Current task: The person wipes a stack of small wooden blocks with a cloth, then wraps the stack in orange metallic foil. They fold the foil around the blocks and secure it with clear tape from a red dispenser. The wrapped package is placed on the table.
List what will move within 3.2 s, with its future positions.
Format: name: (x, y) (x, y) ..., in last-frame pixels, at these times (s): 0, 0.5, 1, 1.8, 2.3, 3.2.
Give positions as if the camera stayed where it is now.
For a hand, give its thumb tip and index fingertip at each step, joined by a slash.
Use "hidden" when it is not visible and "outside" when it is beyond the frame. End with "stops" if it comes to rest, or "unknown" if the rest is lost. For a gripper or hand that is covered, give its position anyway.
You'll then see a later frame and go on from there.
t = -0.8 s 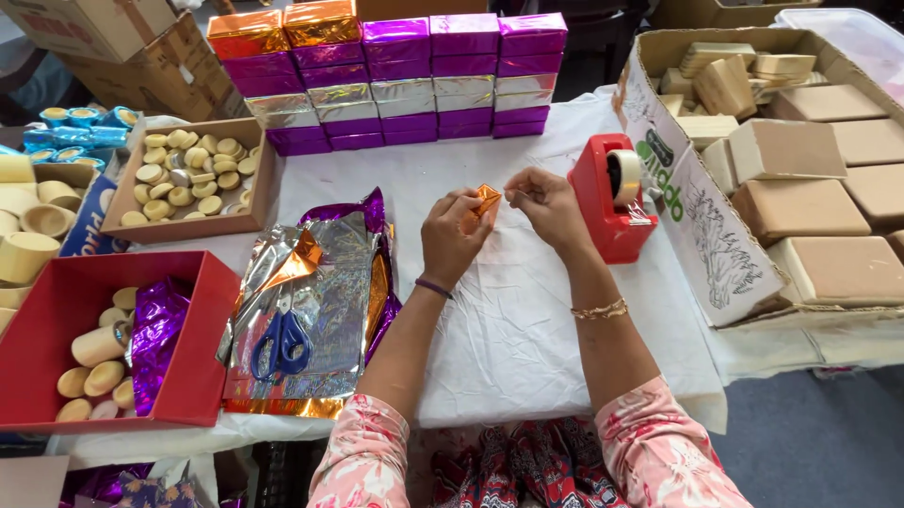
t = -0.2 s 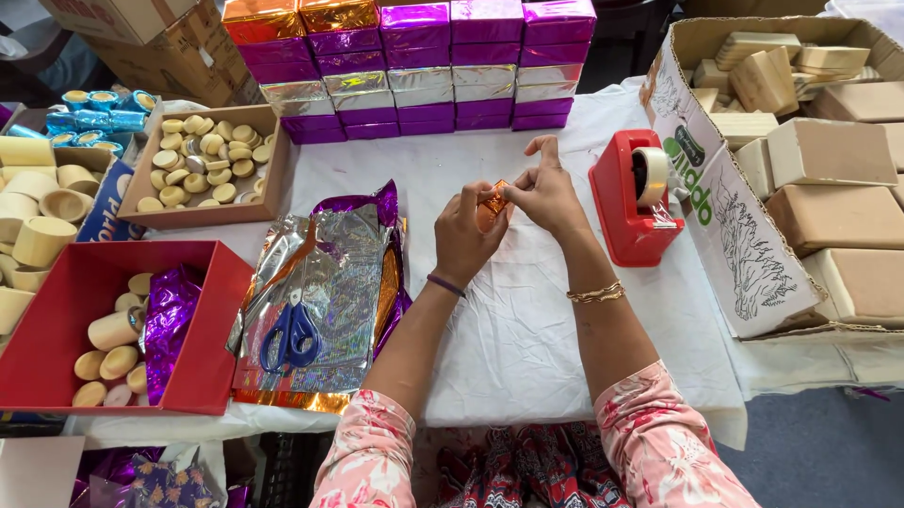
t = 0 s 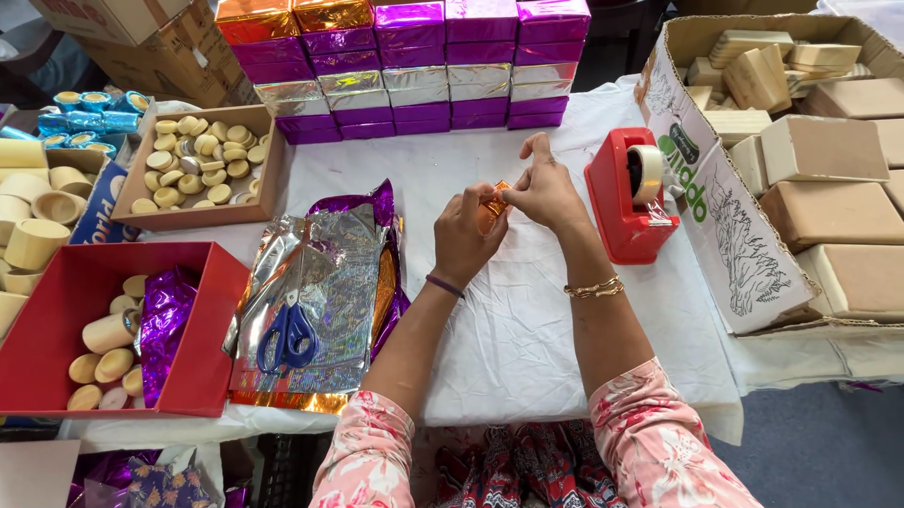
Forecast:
left hand: (508, 209)/(489, 189) (508, 211)/(501, 191) (514, 217)/(509, 196) (510, 218)/(504, 185) (509, 218)/(502, 183) (459, 209)/(448, 183)
right hand: (503, 192)/(525, 155) (505, 196)/(528, 173) (516, 206)/(525, 177) (512, 189)/(516, 187) (509, 198)/(506, 183) (499, 235)/(502, 178)

